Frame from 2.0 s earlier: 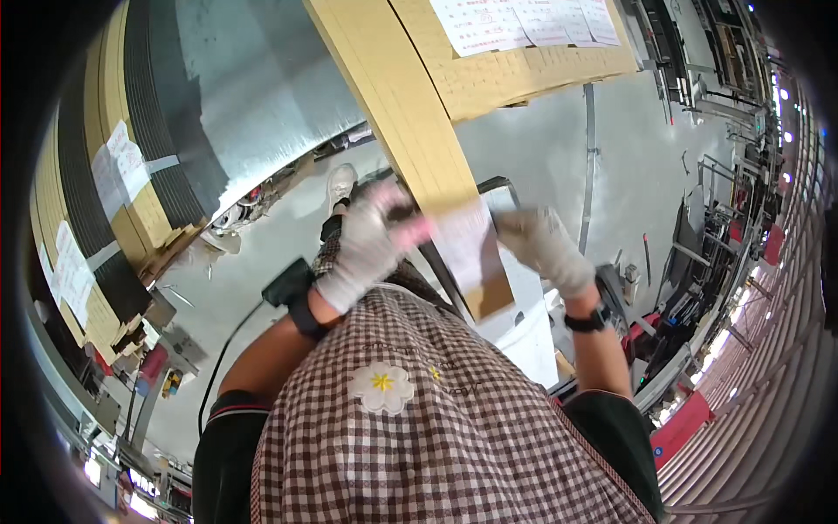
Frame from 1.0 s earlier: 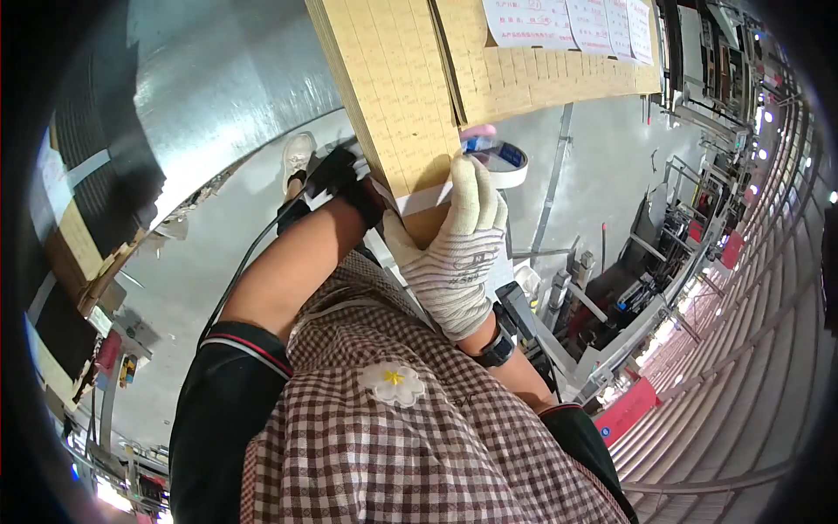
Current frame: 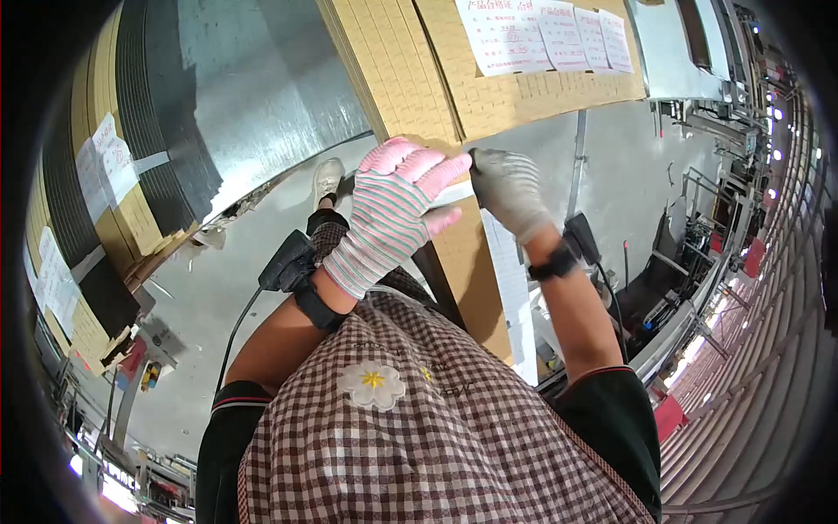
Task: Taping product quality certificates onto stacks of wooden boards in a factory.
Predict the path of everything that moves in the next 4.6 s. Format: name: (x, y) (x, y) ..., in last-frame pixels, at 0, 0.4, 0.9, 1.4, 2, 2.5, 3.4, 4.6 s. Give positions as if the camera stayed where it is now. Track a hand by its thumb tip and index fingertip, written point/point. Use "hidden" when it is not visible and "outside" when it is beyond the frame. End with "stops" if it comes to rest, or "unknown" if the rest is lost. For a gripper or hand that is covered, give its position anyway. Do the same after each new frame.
bundle of long tan boards with certificate: (426, 164) (433, 188) (464, 284) (438, 207) (464, 259) (475, 274) (473, 395) (353, 497)
roll of white tape: (482, 173) (498, 251) (497, 185) (501, 164) (449, 196) (470, 163) hidden hidden
left hand: (445, 213)/(454, 156) (435, 260)/(427, 246) (362, 203)/(360, 207) (448, 166)/(450, 137) (429, 204)/(435, 172) (443, 205)/(463, 162) (472, 392)/(496, 373) (372, 455)/(366, 453)
right hand: (468, 166)/(475, 167) (503, 248)/(488, 240) (467, 200)/(463, 184) (418, 217)/(458, 160) (428, 233)/(464, 176) (462, 165)/(463, 155) (587, 324)/(617, 320) (376, 426)/(377, 419)

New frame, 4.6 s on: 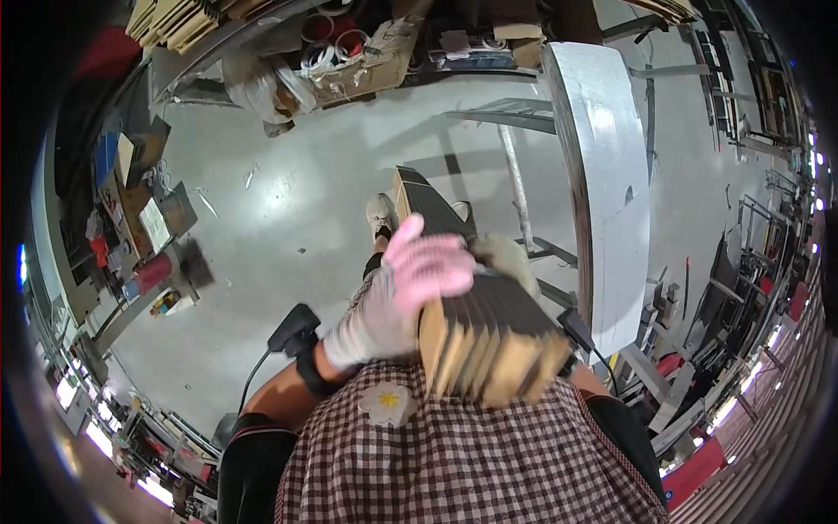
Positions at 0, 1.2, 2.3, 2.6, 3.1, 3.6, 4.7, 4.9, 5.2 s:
bundle of long tan boards with certificate: (458, 269) (687, 119) hidden hidden hidden hidden hidden hidden hidden
roll of white tape: hidden hidden (488, 85) (471, 59) (579, 99) (584, 61) (632, 67) (629, 67) (634, 79)
left hand: (463, 313)/(471, 263) (598, 56)/(621, 68) (359, 60)/(357, 66) (426, 53)/(439, 86) (566, 90)/(574, 57) (581, 46)/(582, 46) (617, 52)/(628, 50) (622, 53)/(626, 49) (635, 77)/(641, 68)
right hand: (471, 282)/(483, 249) (688, 370)/(689, 339) (470, 91)/(474, 85) (530, 77)/(519, 64) (609, 109)/(584, 105) (616, 92)/(597, 65) (662, 97)/(642, 80) (658, 101)/(640, 84) (640, 87)/(631, 86)

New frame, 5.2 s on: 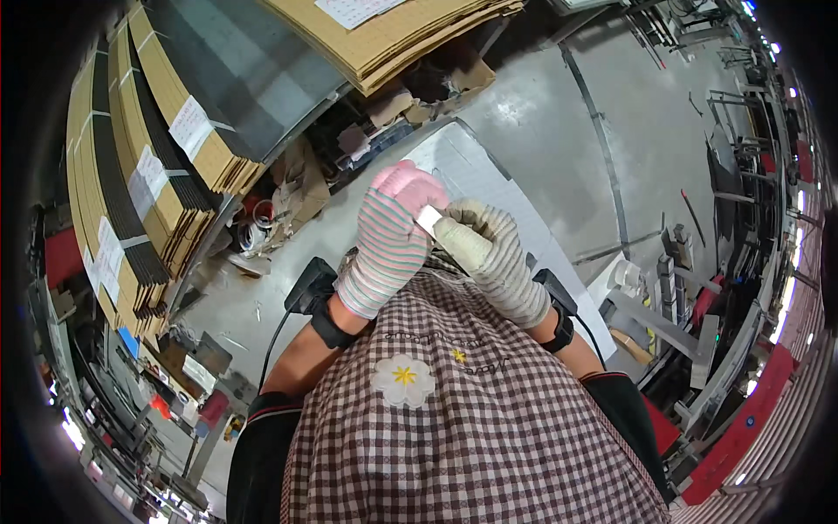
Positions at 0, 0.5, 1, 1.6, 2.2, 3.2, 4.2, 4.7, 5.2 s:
roll of white tape: (429, 220) (425, 225) (438, 227) (440, 224) (440, 219) (443, 215) (445, 216) stops
left hand: (437, 207)/(433, 199) (421, 193)/(426, 191) (432, 197)/(435, 193) (424, 205)/(438, 196) (427, 200)/(437, 193) (430, 199)/(442, 192) (439, 195)/(447, 193) (434, 200)/(450, 196) (443, 202)/(454, 200)
right hand: (433, 235)/(431, 228) (455, 255)/(442, 240) (459, 261)/(438, 239) (462, 259)/(441, 240) (457, 255)/(435, 229) (454, 248)/(437, 229) (458, 249)/(441, 232) (459, 252)/(441, 239) (454, 252)/(443, 245)

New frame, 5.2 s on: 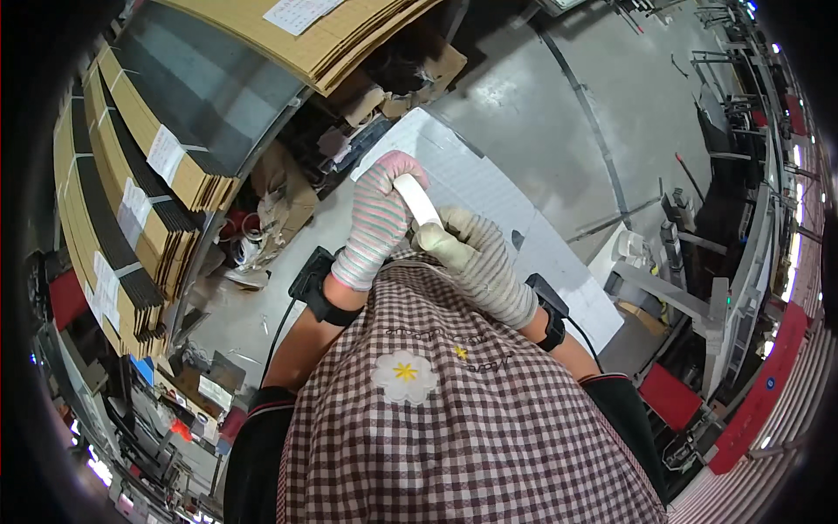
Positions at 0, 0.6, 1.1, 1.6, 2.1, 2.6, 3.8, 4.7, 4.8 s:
roll of white tape: (416, 203) (454, 201) (454, 207) (429, 247) (561, 232) (526, 98) (455, 80) (404, 83) (406, 85)
bundle of long tan boards with certificate: (266, 31) (266, 31) (266, 31) (266, 31) (266, 31) outside (270, 35) (275, 44) (275, 44)
left hand: (409, 189)/(420, 185) (414, 217)/(419, 199) (401, 228)/(396, 221) (384, 215)/(390, 222) (416, 168)/(394, 133) (299, 61)/(282, 40) (359, 83)/(329, 90) (352, 136)/(353, 136) (356, 139)/(356, 133)
right hand: (421, 237)/(413, 232) (430, 251)/(436, 235) (419, 255)/(434, 244) (432, 284)/(431, 281) (558, 239)/(563, 238) (513, 107)/(508, 116) (432, 107)/(446, 104) (398, 100)/(395, 97) (394, 110)/(388, 108)

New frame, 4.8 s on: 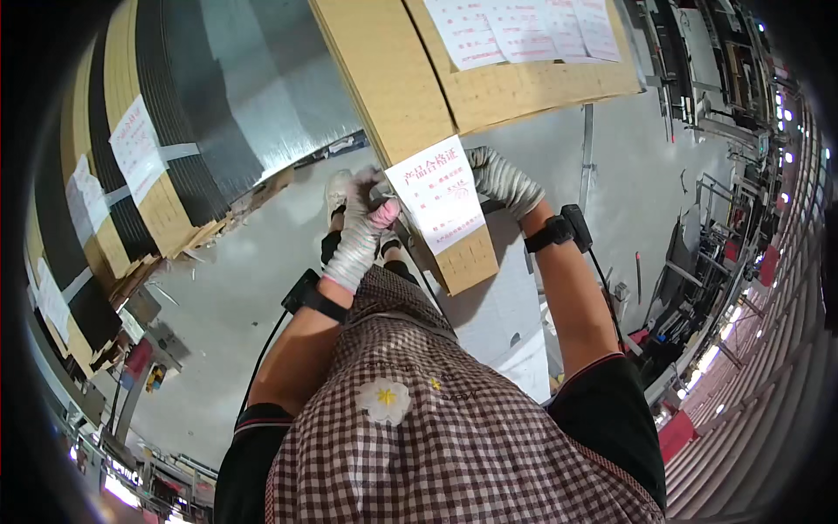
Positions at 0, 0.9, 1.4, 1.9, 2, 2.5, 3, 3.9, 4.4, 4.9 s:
roll of white tape: (474, 164) (482, 209) (507, 195) (508, 252) (521, 291) (498, 196) (505, 179) (508, 189) (509, 260) (488, 184)
bundle of long tan boards with certificate: (386, 79) (386, 79) (377, 60) (404, 110) (420, 153) (431, 199) (419, 157) (427, 180) (442, 222) (467, 288)
left hand: (392, 201)/(388, 176) (459, 222)/(450, 199) (474, 240)/(469, 173) (433, 249)/(418, 239) (440, 285)/(422, 273) (372, 226)/(366, 233) (454, 172)/(460, 156) (463, 226)/(469, 183) (438, 271)/(424, 269) (359, 203)/(356, 211)
right hand: (448, 188)/(439, 174) (450, 263)/(496, 180) (494, 194)/(496, 195) (505, 262)/(494, 251) (519, 297)/(502, 279) (456, 213)/(474, 185) (419, 223)/(435, 198) (482, 192)/(487, 178) (511, 257)/(494, 241) (459, 195)/(473, 184)

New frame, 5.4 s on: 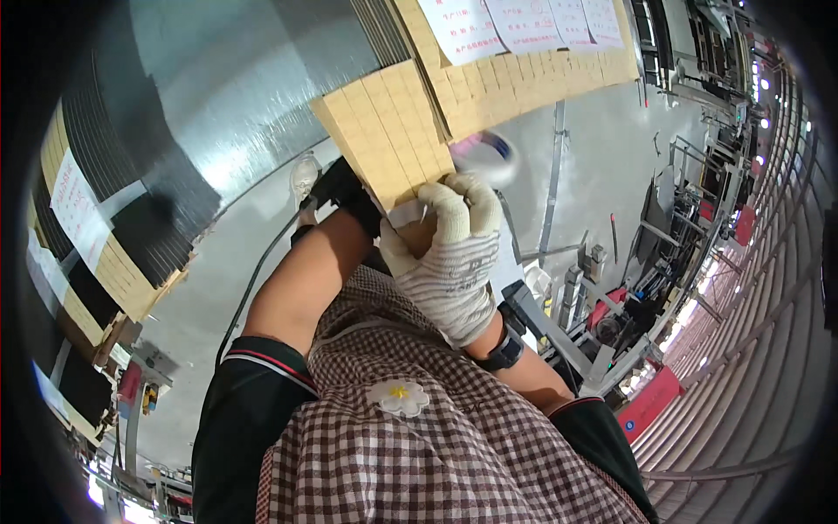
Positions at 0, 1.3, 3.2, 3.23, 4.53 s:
roll of white tape: (483, 160) (448, 156) (434, 407) (427, 401) (338, 385)
bundle of long tan boards with certificate: (416, 216) (485, 330) (395, 434) (396, 434) hidden
left hand: (404, 143)/(411, 135) (450, 197)/(470, 167) (395, 466)/(406, 459) (397, 466)/(407, 458) (82, 446)/(59, 379)
right hand: (399, 224)/(423, 185) (453, 161)/(452, 151) (396, 441)/(405, 408) (391, 434)/(402, 402) (420, 408)/(425, 391)

